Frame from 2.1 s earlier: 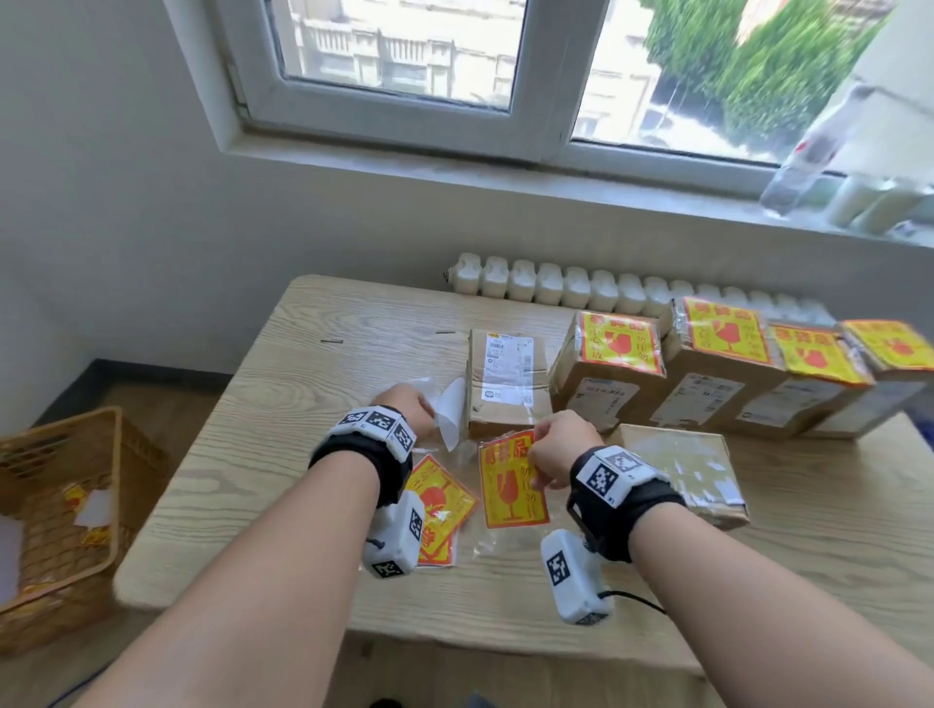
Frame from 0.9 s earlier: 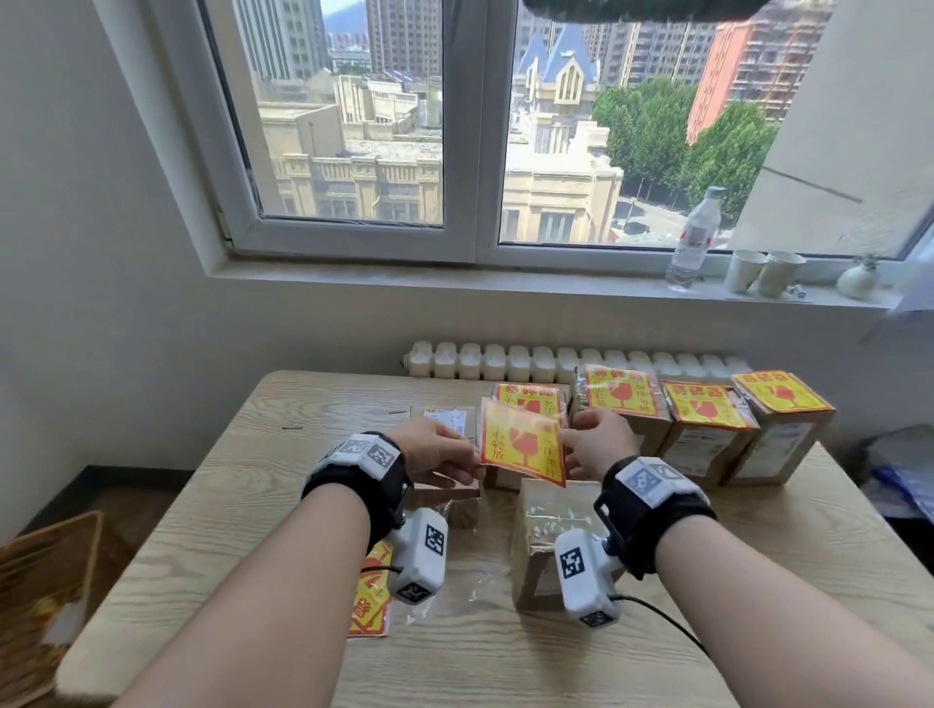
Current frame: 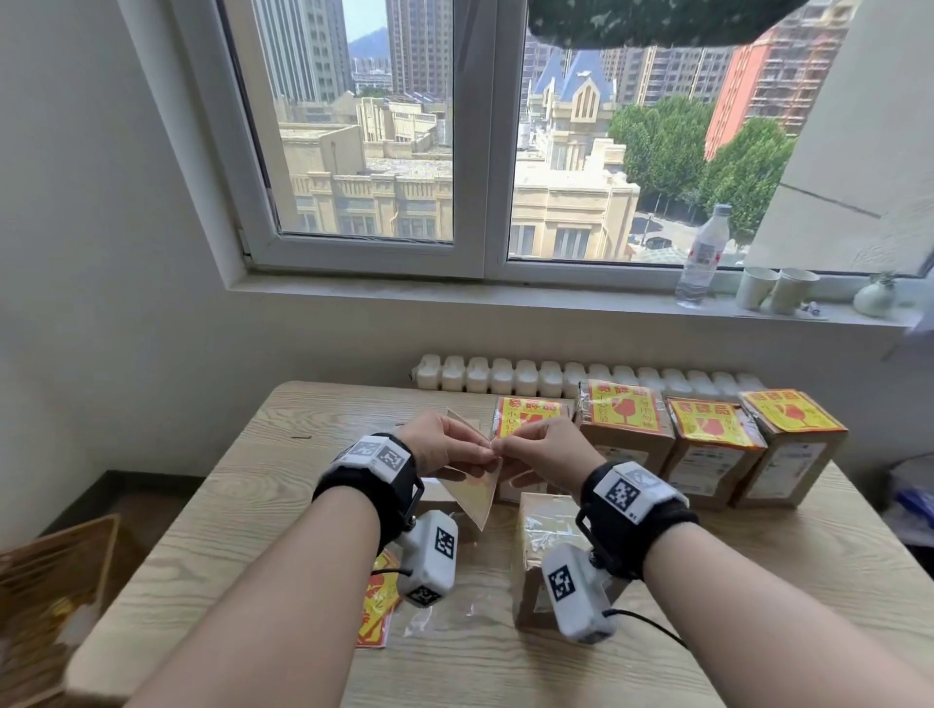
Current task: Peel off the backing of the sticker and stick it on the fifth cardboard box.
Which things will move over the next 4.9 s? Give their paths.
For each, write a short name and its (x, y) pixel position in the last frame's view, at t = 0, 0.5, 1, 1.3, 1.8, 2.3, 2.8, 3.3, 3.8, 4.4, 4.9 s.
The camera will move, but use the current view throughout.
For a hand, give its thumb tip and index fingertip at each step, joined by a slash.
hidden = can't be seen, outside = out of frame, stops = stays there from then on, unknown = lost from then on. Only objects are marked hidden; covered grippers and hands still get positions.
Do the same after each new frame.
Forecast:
yellow and red fragile sticker: (474, 474) (459, 479) (462, 474) (461, 467) (462, 459) (461, 427) (428, 437) (432, 439) (444, 441) (435, 437) (465, 427)
white sticker backing paper: hidden hidden hidden hidden hidden (442, 428) (354, 452) (346, 464) (364, 471) (372, 485) (372, 485)
left hand: (492, 457)/(495, 455) (478, 453)/(480, 457) (476, 448)/(479, 457) (478, 444)/(481, 448) (483, 440)/(485, 443) (429, 425)/(429, 428) (305, 453)/(312, 465) (305, 474)/(309, 484) (368, 477)/(365, 477) (389, 445)/(395, 452) (442, 414)/(442, 416)
right hand: (491, 446)/(492, 456) (483, 442)/(479, 460) (484, 440)/(479, 455) (489, 439)/(480, 446) (480, 433)/(481, 443) (490, 425)/(483, 434) (473, 421)/(464, 432) (466, 434)/(450, 442) (465, 440)/(448, 442) (456, 433)/(440, 434) (454, 427)/(452, 430)

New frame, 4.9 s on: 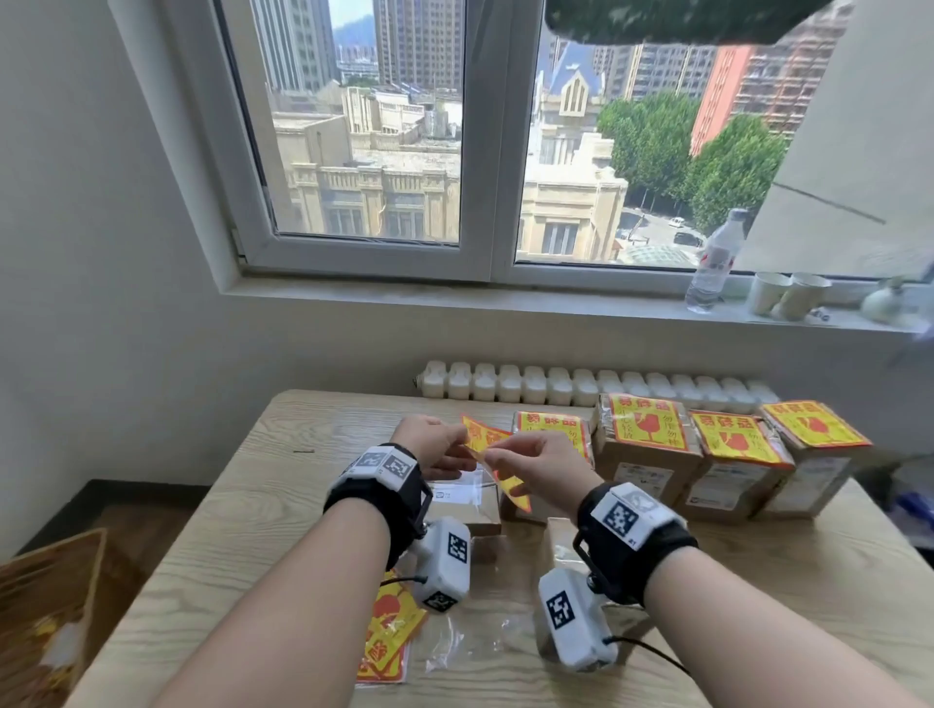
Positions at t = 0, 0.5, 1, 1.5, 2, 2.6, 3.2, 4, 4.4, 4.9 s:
yellow and red fragile sticker: (492, 453) (561, 475) (604, 514) (606, 533) (601, 549) (605, 553) (606, 550) (606, 555) stops
taped cardboard box: (559, 562) (559, 562) (559, 562) (559, 562) (559, 562) (559, 562) (559, 562) (559, 562) (559, 562) (634, 607)
left hand: (465, 438)/(465, 440) (533, 456)/(533, 460) (573, 504)/(570, 503) (564, 534)/(566, 527) (565, 547)/(540, 524) (565, 543)/(553, 534) (604, 582)/(585, 508) (594, 599)/(559, 486) (603, 613)/(585, 512) (589, 625)/(562, 501)
right hand: (482, 454)/(479, 458) (595, 484)/(609, 464) (635, 515)/(635, 506) (644, 542)/(642, 513) (639, 550)/(652, 535) (644, 556)/(647, 547) (607, 585)/(609, 510) (632, 582)/(632, 504) (623, 598)/(613, 519) (622, 568)/(634, 536)

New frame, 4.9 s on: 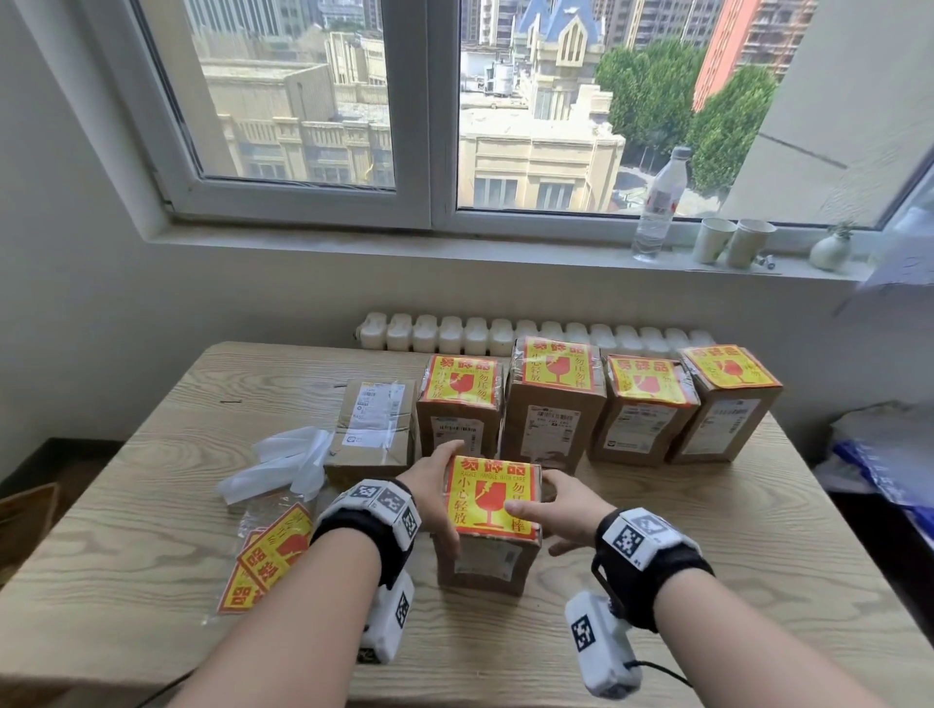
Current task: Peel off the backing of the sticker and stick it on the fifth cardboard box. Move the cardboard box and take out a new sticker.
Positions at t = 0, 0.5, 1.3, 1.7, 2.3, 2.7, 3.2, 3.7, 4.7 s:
yellow and red fragile sticker: (492, 496) (481, 457) (246, 295) (267, 313) (256, 310) (224, 258) (330, 340) (354, 359) (374, 372)
taped cardboard box: (487, 534) (482, 513) (260, 363) (275, 348) (271, 348) (245, 301) (336, 372) (365, 415) (374, 397)
cardboard box with long white label: (372, 428) (372, 428) (372, 428) (377, 420) (363, 403) (366, 344) (404, 329) (395, 333) (448, 394)
left hand: (463, 555)/(461, 442) (447, 502)/(440, 414) (227, 346)/(231, 285) (257, 350)/(245, 301) (248, 346)/(238, 307) (223, 302)/(210, 266) (318, 375)/(315, 330) (359, 400)/(369, 346) (418, 330)/(411, 290)
right hand: (503, 502)/(530, 474) (492, 456)/(514, 443) (357, 375)/(362, 387) (333, 424)/(382, 397) (325, 397)/(383, 362) (327, 325)/(388, 295) (364, 307)/(422, 272) (356, 313)/(413, 276) (489, 278)/(489, 333)

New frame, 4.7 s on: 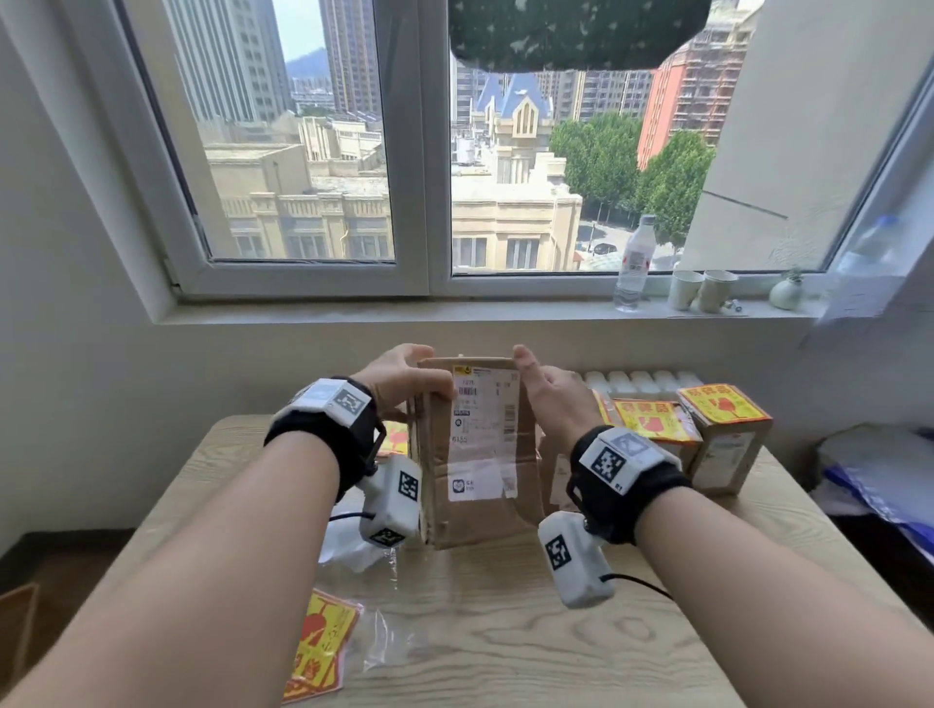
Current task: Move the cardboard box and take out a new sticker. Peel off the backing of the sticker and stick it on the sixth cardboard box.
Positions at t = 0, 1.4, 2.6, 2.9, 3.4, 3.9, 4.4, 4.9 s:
cardboard box with long white label: (479, 450) (527, 580) (497, 569) stops
yellow and red fragile sticker: (321, 631) (321, 631) (321, 631) (304, 639) (340, 605) (367, 505) (409, 464) (425, 461)
clear plastic bag of stickers: (318, 664) (318, 664) (309, 670) (306, 675) (308, 660) (320, 641) stops
left hand: (458, 394)/(439, 356) (506, 604)/(511, 510) (263, 644)/(278, 614) (259, 655)/(277, 615) (274, 640)/(275, 616) (316, 588)/(314, 579) (372, 513)/(374, 509) (393, 491)/(393, 496)
right hand: (515, 344)/(514, 390) (553, 557)/(562, 532) (366, 615)/(352, 608) (341, 612)/(337, 613) (379, 585)/(362, 592) (395, 485)/(382, 489) (459, 472)/(446, 464) (463, 458)/(477, 449)

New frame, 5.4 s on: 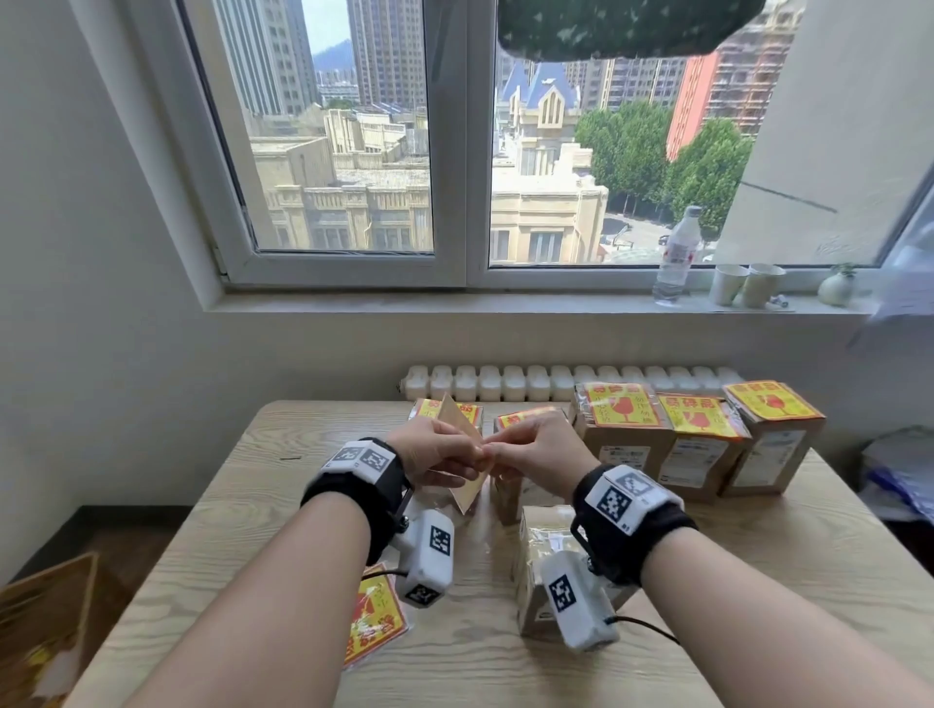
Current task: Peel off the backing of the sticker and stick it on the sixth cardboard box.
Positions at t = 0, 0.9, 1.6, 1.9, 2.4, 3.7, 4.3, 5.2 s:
yellow and red fragile sticker: (461, 453) (465, 445) (456, 430) (456, 414) (460, 409) (451, 436) (444, 406) (433, 438)
white sticker backing paper: hidden hidden hidden hidden hidden (438, 437) (352, 481) (388, 523)
left hand: (478, 455)/(482, 460) (496, 437)/(491, 447) (491, 438)/(488, 439) (489, 421)/(489, 425) (491, 416)/(492, 423) (460, 433)/(452, 435) (315, 480)/(308, 476) (446, 479)/(435, 430)
right hand: (479, 452)/(478, 451) (486, 455)/(482, 443) (490, 440)/(484, 441) (490, 431)/(480, 432) (491, 426)/(482, 423) (464, 423)/(458, 434) (481, 388)/(476, 402) (457, 408)/(452, 421)

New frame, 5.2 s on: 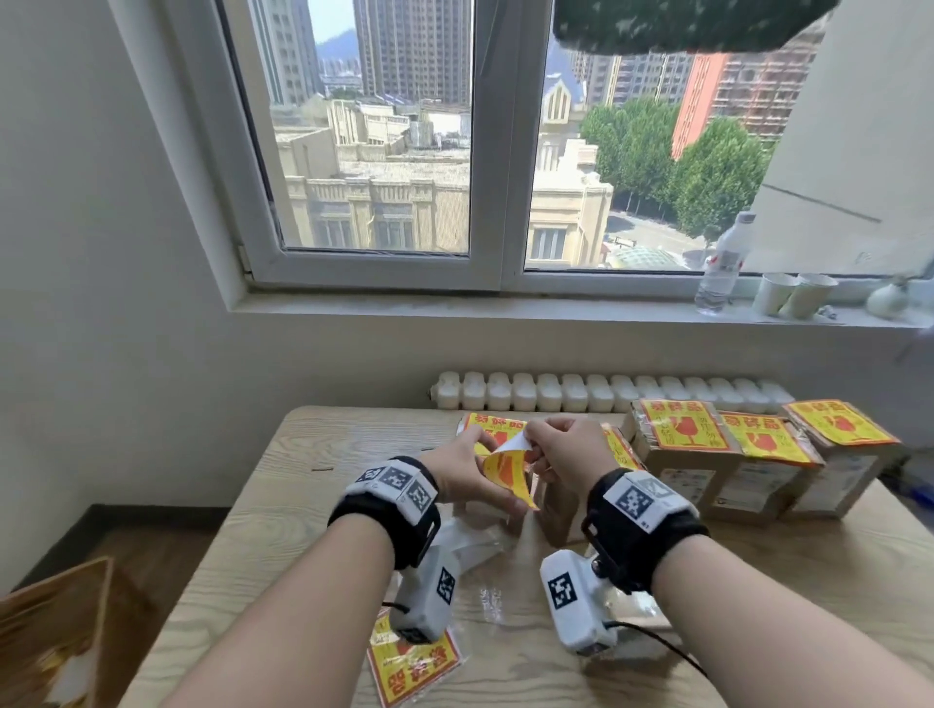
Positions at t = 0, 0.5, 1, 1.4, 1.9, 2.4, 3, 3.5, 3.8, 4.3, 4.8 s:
yellow and red fragile sticker: (509, 467) (586, 485) (632, 470) (654, 502) (656, 569) (656, 574) stops
left hand: (526, 514)/(500, 454) (563, 492)/(554, 473) (589, 467)/(594, 480) (619, 506)/(616, 511) (615, 571)/(597, 548) (620, 577)/(598, 556) (622, 583)/(607, 569) (625, 590)/(610, 574) (625, 586)/(608, 558) (646, 627)/(591, 520) (646, 643)/(594, 520)
right hand: (528, 432)/(527, 449) (593, 429)/(599, 456) (657, 481)/(664, 481) (688, 509)/(687, 508) (691, 573)/(706, 566) (690, 574)/(704, 568) (699, 573)/(707, 569) (693, 579)/(706, 572) (674, 594)/(709, 577) (689, 621)/(679, 521) (694, 643)/(670, 521)

